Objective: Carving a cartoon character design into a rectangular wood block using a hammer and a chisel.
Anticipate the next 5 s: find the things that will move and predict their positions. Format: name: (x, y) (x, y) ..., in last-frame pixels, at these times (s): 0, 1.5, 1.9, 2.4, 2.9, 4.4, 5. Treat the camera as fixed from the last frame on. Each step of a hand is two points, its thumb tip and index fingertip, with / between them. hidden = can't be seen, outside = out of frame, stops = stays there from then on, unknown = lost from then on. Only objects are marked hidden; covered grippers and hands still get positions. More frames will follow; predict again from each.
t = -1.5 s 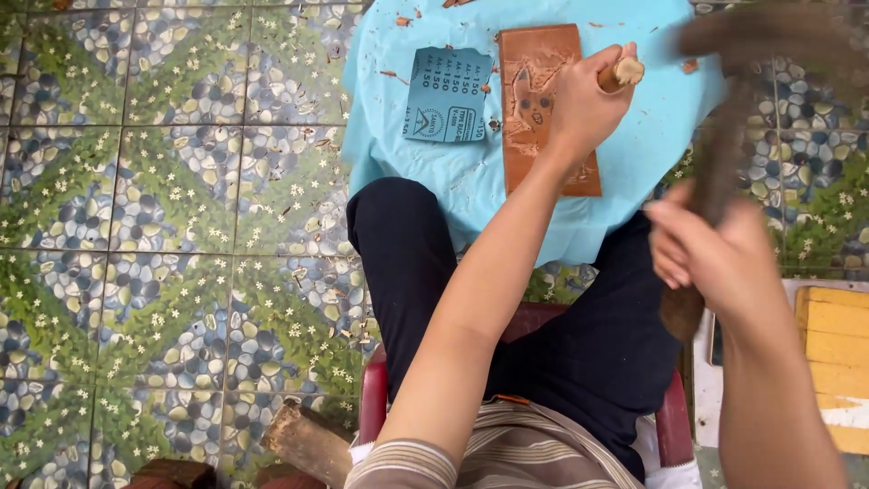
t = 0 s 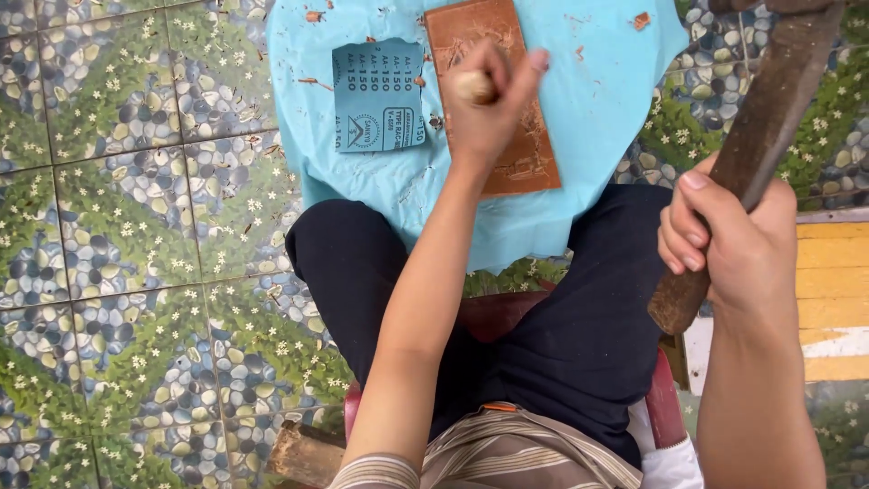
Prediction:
claw hammer with dark wooden handle: (763, 129) (697, 242) (700, 301) (722, 261) (774, 254) (748, 285) (733, 234)
wooden-handled chisel: (478, 90) (561, 107) (552, 102) (442, 98) (487, 115) (571, 96) (565, 88)
left hand: (540, 54)/(495, 98) (594, 85)/(590, 106) (590, 82)/(577, 98) (459, 58)/(470, 92) (508, 66)/(497, 114) (605, 77)/(597, 86) (600, 76)/(590, 76)
right hand: (685, 172)/(704, 211) (628, 265)/(632, 270) (667, 273)/(667, 289) (715, 225)/(708, 255) (724, 245)/(724, 273) (698, 271)/(701, 303) (668, 243)/(678, 256)

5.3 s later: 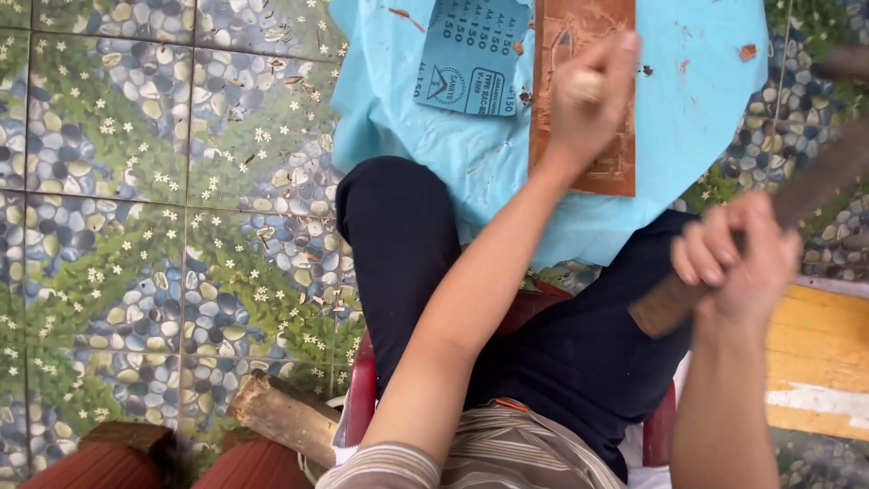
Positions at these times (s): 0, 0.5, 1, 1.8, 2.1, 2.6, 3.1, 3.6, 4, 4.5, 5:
claw hammer with dark wooden handle: (804, 190) (741, 89) (745, 75) (747, 81) (749, 84) (732, 91) (742, 91) (805, 175) outside outside outside
wooden-handled chisel: (587, 90) (570, 66) (583, 30) outside (637, 27) (585, 106) (600, 84) (713, 100) (712, 97) (702, 104) (703, 107)
left hand: (632, 44)/(615, 93) (593, 6)/(580, 68) outside/(593, 36) outside outside/(637, 38) (629, 67)/(596, 119) (639, 36)/(611, 93) (776, 72)/(741, 98) (764, 65)/(731, 97) (759, 73)/(731, 107) (745, 90)/(733, 111)
right hand: (745, 198)/(733, 232) (663, 111)/(646, 137) (661, 108)/(640, 147) (668, 112)/(641, 154) (670, 111)/(641, 156) (657, 117)/(636, 143) (664, 115)/(648, 151) (745, 177)/(717, 196) (819, 279)/(810, 298) (785, 273)/(783, 283) outside

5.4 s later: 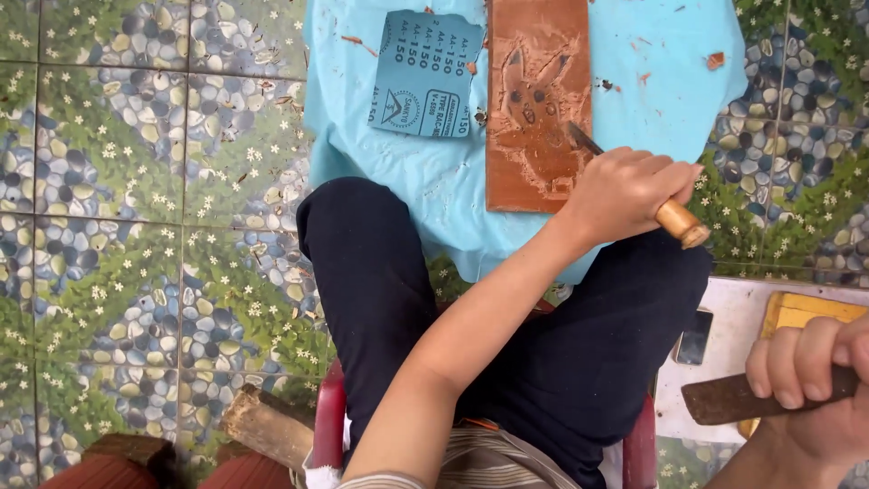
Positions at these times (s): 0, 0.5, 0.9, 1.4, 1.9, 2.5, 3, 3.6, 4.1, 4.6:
claw hammer with dark wooden handle: (839, 380) (832, 400) (760, 438) (766, 434) (784, 414) (828, 384) (795, 410) (776, 428) (792, 438) (807, 449)
wooden-handled chisel: (638, 186) (650, 157) (659, 152) (658, 153) (653, 133) (651, 134) (662, 177) (655, 154) (654, 181) (664, 157)
left hand: (682, 175)/(664, 197) (708, 138)/(675, 160) (717, 128)/(686, 153) (718, 131)/(695, 152) (697, 108)/(681, 132) (692, 119)/(674, 146) (692, 175)/(700, 171) (693, 128)/(675, 152) (707, 158)/(684, 183) (710, 127)/(694, 156)
right hand: (856, 340)/(840, 361) (849, 355)/(828, 380) outside/(858, 479) outside/(867, 455) outside (842, 349)/(828, 372) outside/(841, 388) (843, 391)/(838, 422) unknown

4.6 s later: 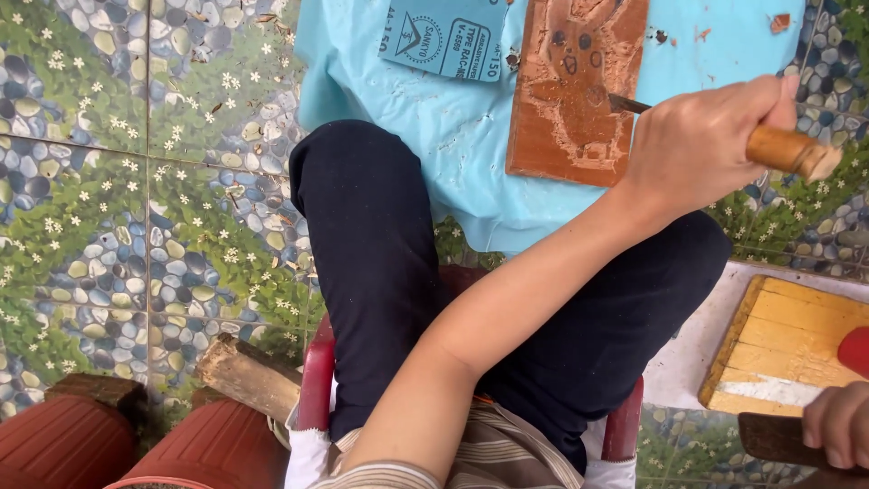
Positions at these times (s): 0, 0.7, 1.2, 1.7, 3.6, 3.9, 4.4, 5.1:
claw hammer with dark wooden handle: (790, 440) (768, 425) (782, 439) (780, 440) hidden (766, 428) (847, 321) (764, 444)
wooden-handled chisel: (722, 134) (717, 136) (716, 155) (718, 157) (728, 136) (717, 124) (718, 125) (704, 148)
left hand: (791, 104)/(757, 137) (779, 108)/(748, 135) (773, 134)/(755, 156) (778, 140)/(762, 162) (760, 141)/(761, 142) (759, 130)/(752, 134) (737, 140)/(749, 134) (726, 166)/(745, 160)
right hand: outside (855, 400)/(840, 434) (827, 448)/outside outside unknown

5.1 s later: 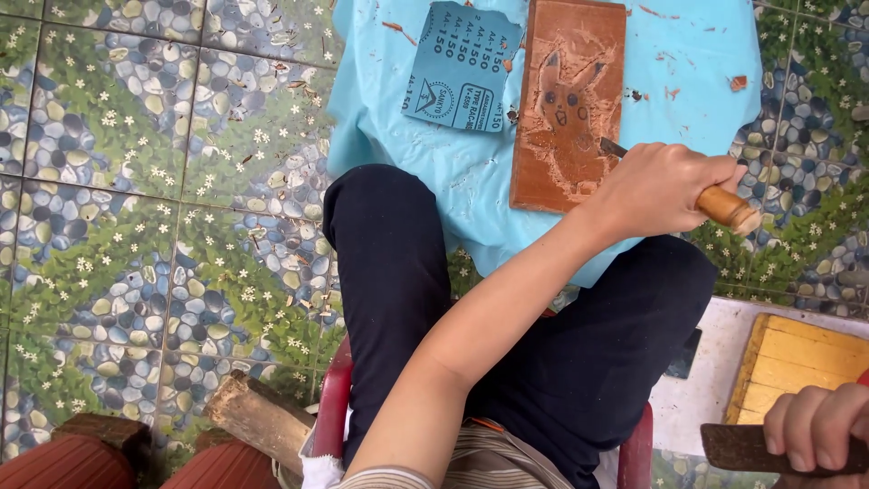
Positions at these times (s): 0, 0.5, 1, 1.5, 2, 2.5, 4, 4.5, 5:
claw hammer with dark wooden handle: (760, 448) (757, 437) (813, 267) outside (804, 304) (813, 305) (828, 285) (809, 291) (850, 388)
wooden-handled chisel: (680, 185) (680, 165) (675, 160) (669, 163) (672, 165) (661, 201) (684, 157) (670, 194) (688, 159)
left hand: (702, 200)/(716, 194) (691, 181)/(696, 179) (705, 164)/(704, 174) (700, 168)/(705, 172) (729, 154)/(674, 179) (683, 213)/(686, 220) (689, 177)/(705, 171) (691, 208)/(689, 207) (719, 164)/(721, 168)
right hand: (829, 463)/(839, 449) (850, 409)/(825, 450) (709, 313)/(710, 348) (757, 357)/(750, 385) (704, 332)/(710, 360) (714, 339)/(711, 349) (719, 333)/(727, 349) (709, 319)/(710, 338) (821, 366)/(810, 393)

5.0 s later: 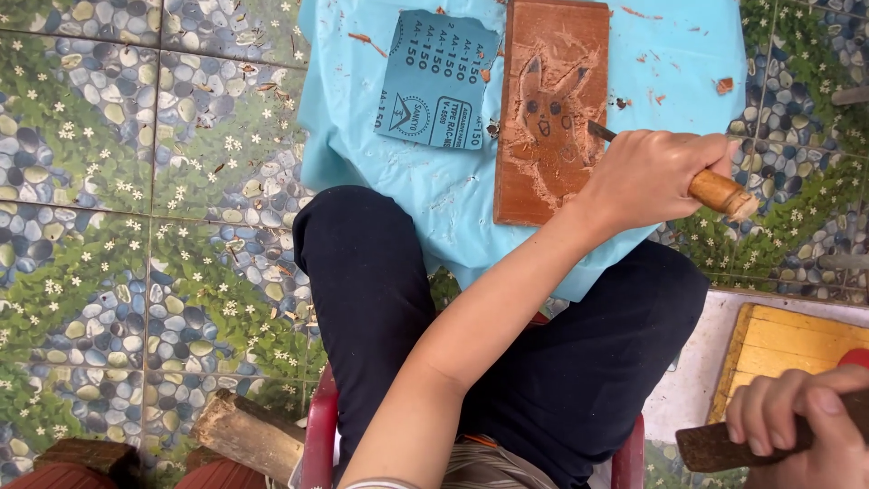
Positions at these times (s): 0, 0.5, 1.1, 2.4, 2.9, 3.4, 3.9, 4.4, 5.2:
claw hammer with dark wooden handle: (842, 416) (826, 379) (812, 345) (790, 441) (818, 313) (845, 341) (841, 375) (818, 282) (685, 239)
wooden-handled chisel: (673, 170) (674, 163) (673, 150) (668, 171) (687, 148) (674, 146) (674, 145) (666, 147) (684, 182)
rectangular wood block with cartoon carving: (551, 113) (551, 113) (551, 113) (551, 113) (551, 113) (551, 113) (551, 113) (551, 113) (567, 123)
left hand: (704, 175)/(707, 180) (690, 179)/(711, 182) (683, 165)/(701, 161) (720, 164)/(706, 176) (714, 148)/(719, 151) (724, 129)/(696, 151) (689, 159)/(704, 159) (705, 151)/(696, 160) (706, 186)/(714, 190)

